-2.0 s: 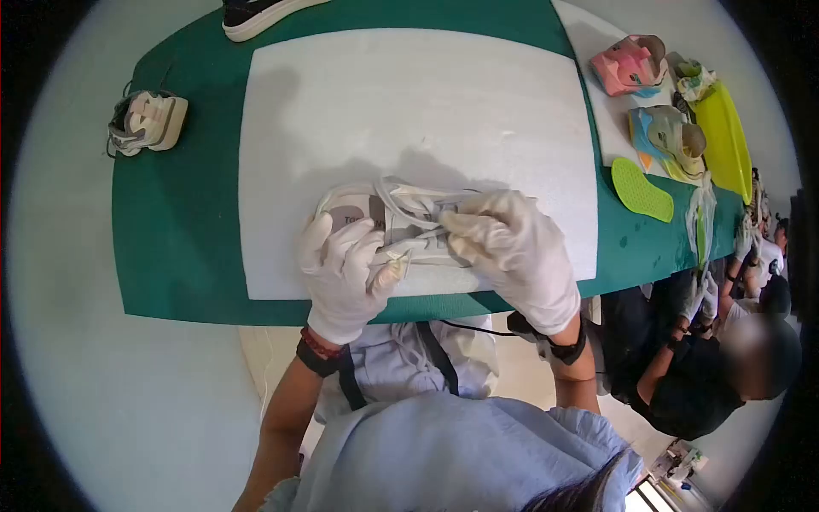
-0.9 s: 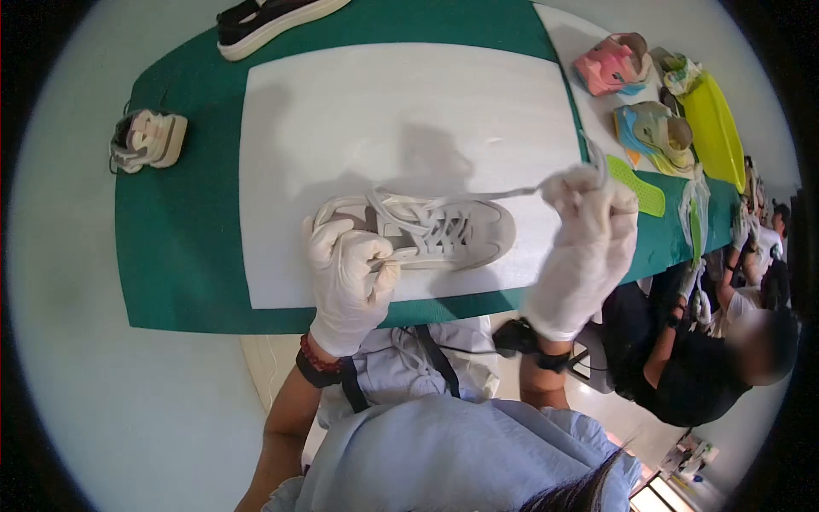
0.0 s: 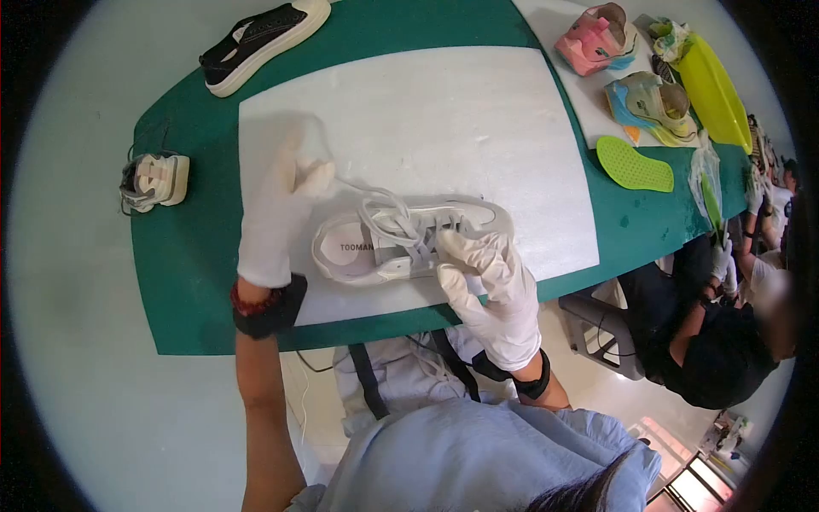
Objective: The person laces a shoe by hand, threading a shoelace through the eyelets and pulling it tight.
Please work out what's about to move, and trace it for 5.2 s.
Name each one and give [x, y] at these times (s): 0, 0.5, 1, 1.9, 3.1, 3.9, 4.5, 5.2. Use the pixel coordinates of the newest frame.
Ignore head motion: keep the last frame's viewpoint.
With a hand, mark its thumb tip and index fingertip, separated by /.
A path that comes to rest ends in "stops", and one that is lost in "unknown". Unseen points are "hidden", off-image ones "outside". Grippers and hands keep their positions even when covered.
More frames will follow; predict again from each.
white shoelace: [399, 223] [388, 225] [384, 215] [394, 216] [409, 235] [405, 231] [411, 238] [412, 239]
left hand: [318, 166]/[308, 134] [365, 229]/[374, 209] [227, 166]/[234, 127] [396, 282]/[379, 256] stops
right hand: [439, 274]/[445, 239] [416, 229]/[420, 206] [431, 247]/[434, 231] [404, 259]/[414, 257] [408, 299]/[429, 287] [418, 266]/[410, 270] [436, 316]/[441, 315] [424, 311]/[414, 286]

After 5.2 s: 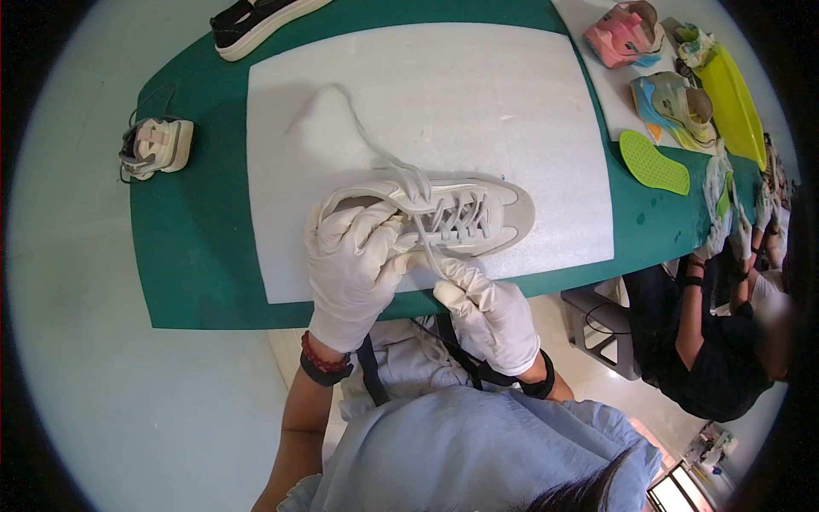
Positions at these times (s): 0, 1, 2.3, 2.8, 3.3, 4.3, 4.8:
left hand: [404, 256]/[395, 229] [402, 254]/[394, 228] [406, 251]/[392, 223] [415, 252]/[395, 223] [411, 249]/[400, 220] [412, 257]/[403, 246] [412, 257]/[404, 242]
right hand: [438, 293]/[429, 265] [440, 348]/[428, 338] [419, 325]/[436, 321] [423, 324]/[442, 323] [360, 371]/[339, 357] [463, 196]/[457, 193] [459, 174]/[457, 161]

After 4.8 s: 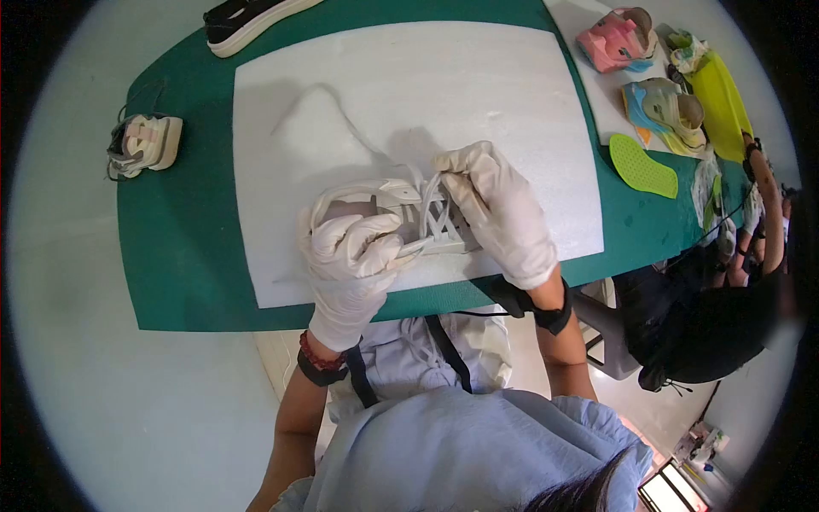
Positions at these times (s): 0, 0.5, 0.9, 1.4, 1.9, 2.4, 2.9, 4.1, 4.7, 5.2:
white sneaker: [413, 218] [408, 218] [413, 217] [414, 217] [413, 217] [414, 219] [413, 219] [459, 200] [416, 216] [415, 214]
white shoelace: [431, 206] [420, 206] [437, 208] [446, 205] [432, 199] [443, 206] [449, 203] [429, 137] [419, 178] [423, 191]
left hand: [402, 259]/[395, 244] [397, 259]/[397, 248] [406, 257]/[397, 248] [402, 255]/[397, 246] [403, 254]/[396, 247] [399, 255]/[395, 244] [403, 254]/[394, 250] [402, 259]/[382, 224] [401, 257]/[392, 244] [408, 255]/[393, 228]
right hand: [451, 176]/[449, 163] [431, 219]/[443, 199] [479, 185]/[471, 169] [500, 154]/[495, 145] [442, 216]/[458, 203] [483, 179]/[481, 166] [522, 147]/[519, 136] [378, 232]/[363, 183] [432, 219]/[449, 211] [428, 233]/[443, 241]

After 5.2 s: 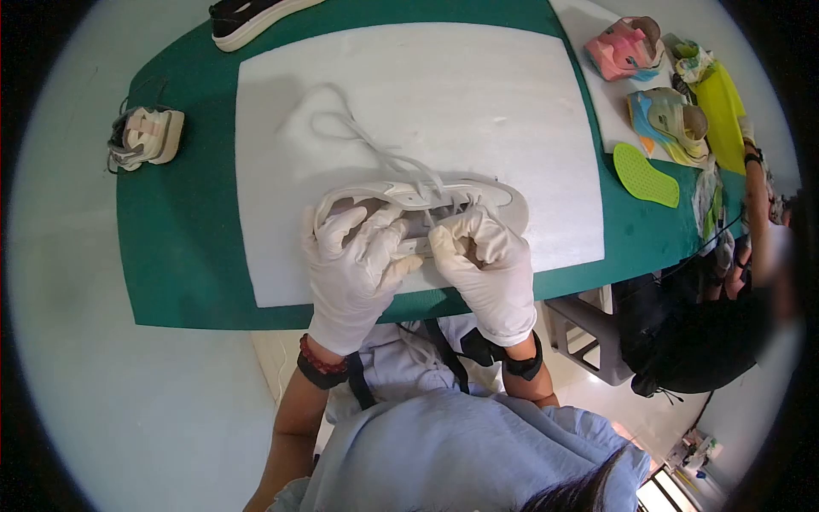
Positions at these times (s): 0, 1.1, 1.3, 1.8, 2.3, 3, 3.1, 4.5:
white shoelace: [429, 195] [433, 182] [432, 185] [441, 209] [443, 213] stops
right hand: [432, 237]/[446, 246] [409, 228]/[441, 222] [421, 221]/[442, 230] [434, 270]/[457, 283] [441, 302]/[461, 308] [435, 328]/[460, 335] [446, 322]/[462, 322] [445, 344]/[463, 348]

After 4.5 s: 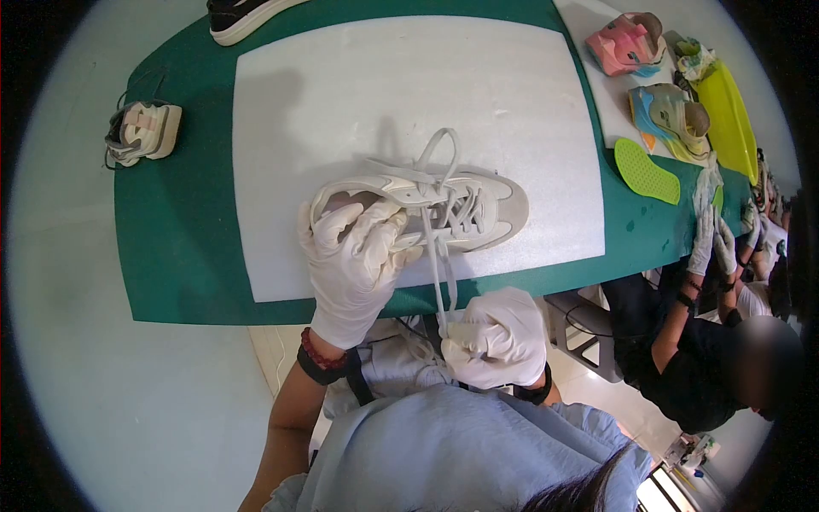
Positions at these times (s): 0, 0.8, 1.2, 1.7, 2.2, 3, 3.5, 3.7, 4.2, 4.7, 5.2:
white sneaker: [418, 212] [420, 214] [419, 212] [417, 214] [449, 205] [414, 214] [423, 212] [424, 216] [423, 220] [413, 217] [414, 214]
white shoelace: [442, 210] [444, 216] [446, 218] [447, 219] [449, 183] [444, 216] [466, 221] [447, 207] [446, 220] [434, 209] [441, 217]
left hand: [406, 247]/[394, 216] [415, 250]/[395, 223] [412, 249]/[396, 220] [411, 255]/[404, 220] [409, 262]/[394, 235] [409, 250]/[401, 237] [405, 249]/[395, 242] [411, 250]/[395, 246] [414, 250]/[404, 221] [413, 246]/[405, 224] [416, 251]/[406, 244]
right hand: [443, 340]/[460, 344] [429, 395]/[433, 388] [427, 432]/[417, 419] [507, 380]/[490, 353] [268, 281]/[241, 229] [472, 171]/[484, 142] [537, 69]/[503, 81] [537, 92]/[558, 95] [480, 231]/[466, 212] [458, 219]/[457, 206] [460, 219]/[458, 213]

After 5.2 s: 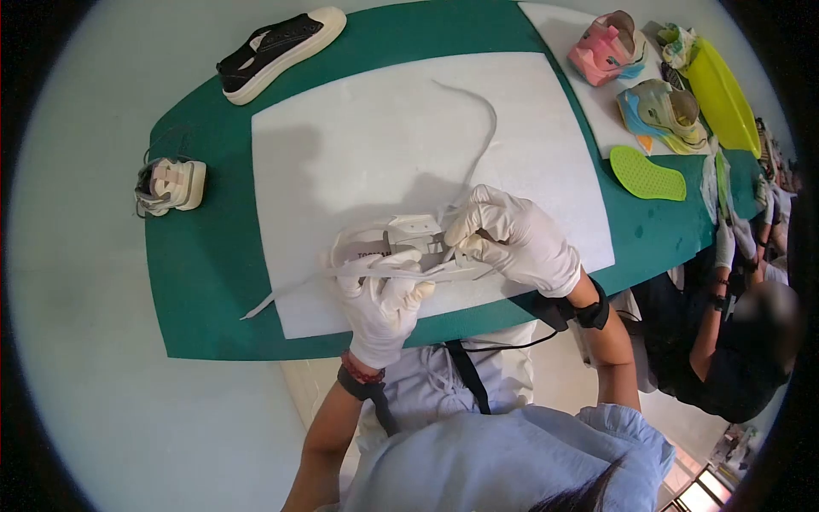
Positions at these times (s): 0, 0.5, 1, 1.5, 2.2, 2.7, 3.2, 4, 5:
white shoelace: [448, 250] [455, 248] [457, 244] [446, 246] [459, 237] [467, 239] [455, 230] [462, 247] [471, 240]
right hand: [460, 250]/[458, 244] [459, 228]/[463, 230] [471, 203]/[462, 201] [448, 240]/[459, 227] [478, 219]/[472, 212] [511, 188]/[510, 185] [459, 266]/[464, 251] [484, 241]/[479, 231] [527, 175]/[530, 169]

